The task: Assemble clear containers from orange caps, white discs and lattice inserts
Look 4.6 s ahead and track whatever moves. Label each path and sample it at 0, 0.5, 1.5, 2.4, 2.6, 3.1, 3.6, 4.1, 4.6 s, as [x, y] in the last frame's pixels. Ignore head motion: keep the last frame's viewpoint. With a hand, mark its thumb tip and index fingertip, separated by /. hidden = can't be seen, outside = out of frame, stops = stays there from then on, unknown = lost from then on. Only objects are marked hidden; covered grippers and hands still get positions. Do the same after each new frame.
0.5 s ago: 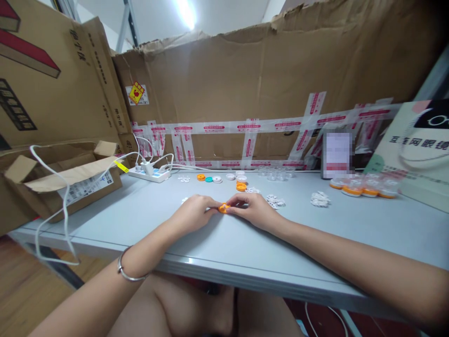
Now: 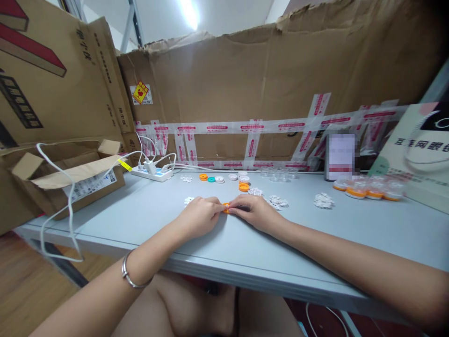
left hand: [217, 212]/[229, 211] [219, 214]/[228, 212] [192, 194]/[197, 195] [196, 204]/[199, 208] [195, 205]/[197, 208] [220, 212]/[220, 215] [213, 210]/[220, 214] [186, 194]/[189, 198] [188, 204]/[192, 208]

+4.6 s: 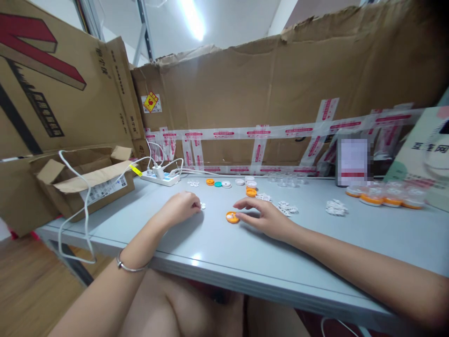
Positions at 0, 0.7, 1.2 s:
left hand: [197, 208]/[201, 212] [206, 203]/[210, 207] [239, 205]/[238, 210]

